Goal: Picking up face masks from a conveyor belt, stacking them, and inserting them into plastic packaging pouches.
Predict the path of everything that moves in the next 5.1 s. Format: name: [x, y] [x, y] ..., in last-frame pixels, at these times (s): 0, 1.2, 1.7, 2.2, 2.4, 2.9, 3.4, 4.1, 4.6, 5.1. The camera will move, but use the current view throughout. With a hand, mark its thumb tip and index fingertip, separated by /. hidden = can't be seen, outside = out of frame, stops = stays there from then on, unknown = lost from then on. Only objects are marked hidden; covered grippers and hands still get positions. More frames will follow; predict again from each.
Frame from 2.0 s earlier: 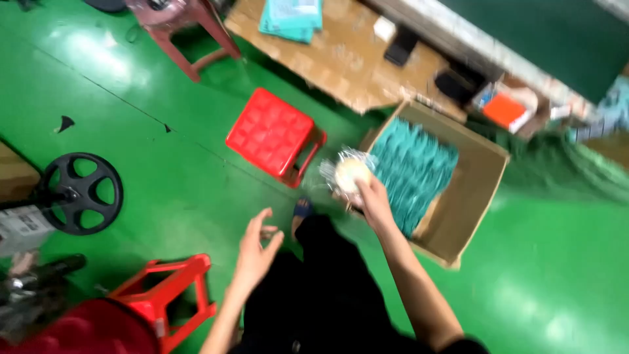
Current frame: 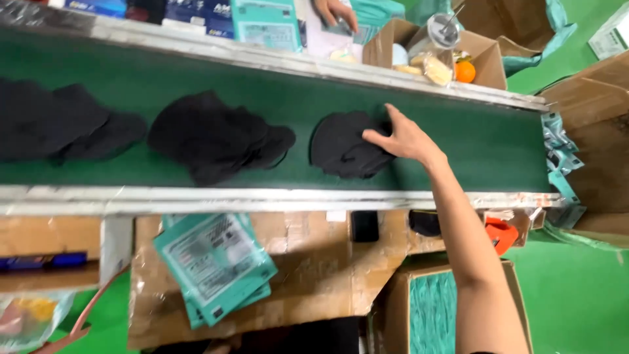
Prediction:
stack of black face masks: [349, 145] [349, 281] [339, 282] [319, 276] [317, 309] [307, 333] [294, 332] [302, 291] outside [9, 263]
right hand: [372, 130]/[393, 102] [347, 297]/[369, 260] [343, 312]/[367, 263] [380, 314]/[389, 286] [384, 343]/[384, 330] outside outside [320, 320]/[331, 282] [26, 295]/outside [33, 276]/[10, 256]

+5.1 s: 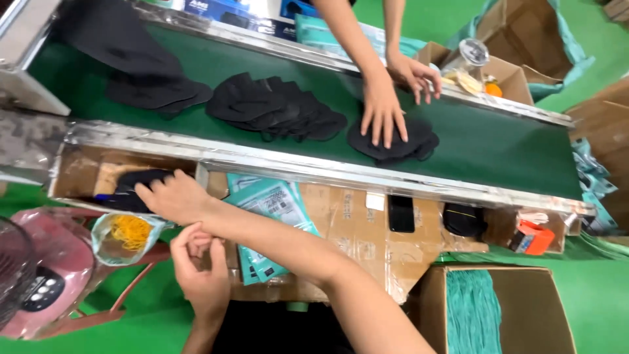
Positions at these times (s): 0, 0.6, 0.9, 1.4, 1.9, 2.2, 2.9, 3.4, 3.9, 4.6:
stack of black face masks: [138, 191] [156, 194] [156, 194] [156, 194] [156, 194] [156, 194] [141, 198] [153, 195] stops
stack of black face masks: [273, 107] [268, 109] [276, 108] [275, 109] [292, 123] [365, 230] [166, 336] [233, 268] [391, 260] [387, 268]
left hand: [218, 239]/[201, 226] [255, 121]/[247, 101] [236, 108]/[234, 104] [268, 134]/[264, 114] [284, 142]/[285, 112] [336, 221]/[349, 201] [186, 334]/[180, 312] [232, 273]/[235, 250] [370, 277]/[355, 229] [373, 282]/[358, 235]
right hand: [153, 202]/[142, 184] [332, 121]/[331, 115] [352, 131]/[352, 124] [324, 106]/[346, 97] [320, 130]/[331, 103] [410, 238]/[412, 180] [163, 192]/[156, 188] [303, 223]/[300, 215] [375, 267]/[400, 229] [372, 281]/[400, 235]

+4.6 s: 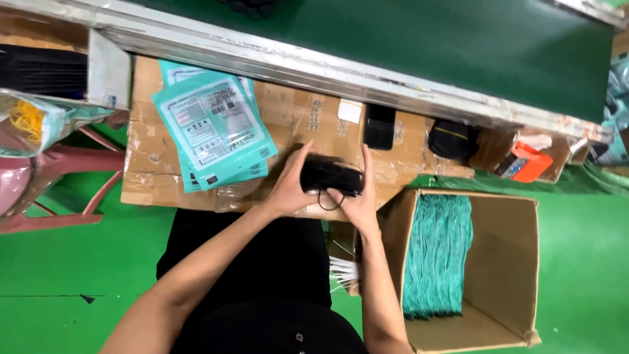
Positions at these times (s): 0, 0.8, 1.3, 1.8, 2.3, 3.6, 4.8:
stack of black face masks: [331, 176] [264, 167] [265, 171] [266, 149] [272, 92] [289, 190] hidden
teal plastic pouch: [213, 126] [207, 114] [209, 107] [241, 113] [252, 98] [295, 179] hidden
stack of black face masks: outside outside outside outside outside outside [357, 12]
left hand: [326, 193]/[313, 140] [232, 160]/[235, 154] [227, 149]/[226, 144] [246, 155]/[243, 149] [284, 180]/[287, 174] [273, 168]/[270, 163] outside
right hand: [324, 192]/[363, 144] [285, 153]/[284, 142] [272, 158]/[280, 150] [277, 144]/[289, 126] [287, 147]/[280, 145] [326, 156]/[327, 150] [379, 21]/[411, 11]

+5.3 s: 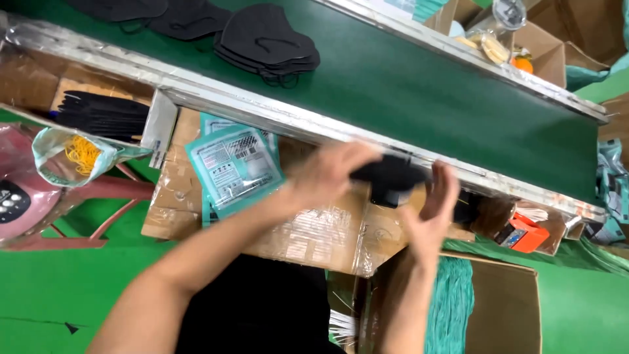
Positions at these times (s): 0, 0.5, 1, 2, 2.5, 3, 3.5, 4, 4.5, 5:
stack of black face masks: [390, 174] [352, 221] [365, 211] [305, 205] [325, 203] [313, 203] [292, 222] [302, 203] [312, 162] [305, 225]
teal plastic pouch: [236, 168] [236, 168] [243, 172] [240, 168] [251, 166] [258, 167] [260, 170] [276, 178] [300, 167] [317, 216]
left hand: [351, 168]/[377, 147] [337, 240]/[337, 187] [282, 215]/[287, 208] [238, 213]/[246, 206] [239, 203]/[249, 193] [266, 203]/[269, 198] [269, 192]/[268, 187] [285, 210]/[282, 199] [323, 249]/[324, 244] [294, 205]/[294, 201]
right hand: [393, 195]/[437, 158] [342, 231]/[377, 197] [375, 216]/[379, 205] [329, 196]/[321, 191] [343, 198]/[335, 193] [330, 196]/[322, 192] [300, 206]/[305, 200] [314, 200]/[324, 189] [323, 207]/[322, 204] [361, 210]/[369, 198]

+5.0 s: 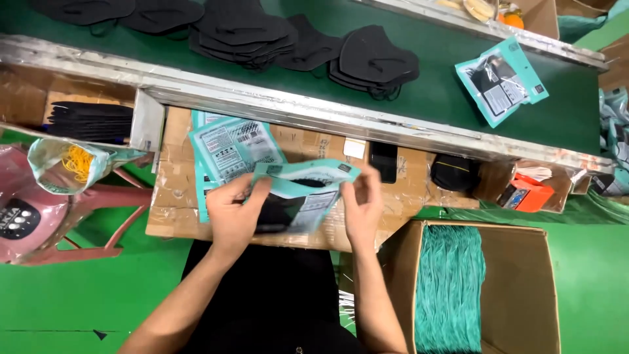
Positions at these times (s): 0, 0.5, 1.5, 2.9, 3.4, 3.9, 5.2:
stack of black face masks: [290, 205] [305, 217] [576, 92] hidden hidden hidden hidden
teal plastic pouch: [301, 195] [309, 207] [573, 92] hidden hidden hidden hidden
stack of black face masks: [242, 34] [242, 34] [242, 34] [352, 196] [341, 80] hidden [228, 169]
orange fruit: [512, 21] [512, 21] [512, 21] [512, 21] [512, 21] [533, 18] [10, 17]
single black face mask: [165, 15] [167, 3] outside hidden hidden hidden hidden
left hand: [272, 184]/[271, 180] [286, 195]/[285, 190] [173, 6]/outside [344, 201]/[342, 169] [311, 127]/[299, 106] [285, 89]/[280, 85] outside
right hand: [344, 183]/[350, 170] [343, 185]/[342, 182] [429, 161]/[422, 152] [363, 208]/[379, 178] [562, 24]/[558, 21] [501, 6]/outside outside

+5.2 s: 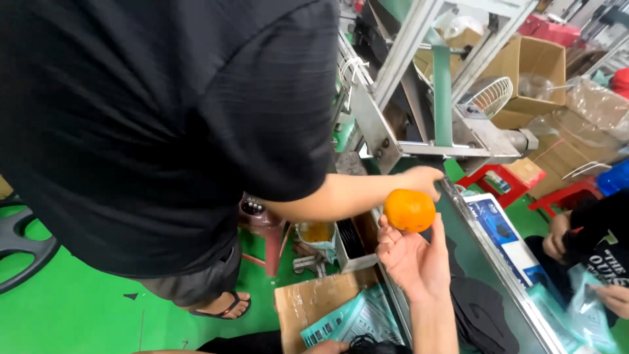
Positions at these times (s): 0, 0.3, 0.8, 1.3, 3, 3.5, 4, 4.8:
round pale snack in clear wrapper: outside outside outside outside outside outside outside [345, 200]
stack of black face masks: [371, 347] [376, 345] outside outside outside outside outside outside
orange fruit: [410, 210] [417, 212] [392, 212] [339, 222] [306, 236] stops
left hand: [439, 190]/[434, 189] [442, 189]/[441, 189] [416, 347]/[412, 295] outside outside unknown
right hand: [437, 212]/[392, 207] [445, 216]/[398, 208] [421, 216]/[389, 204] [337, 237]/[352, 207] [370, 283]/[372, 271] outside outside [349, 208]/[351, 206]

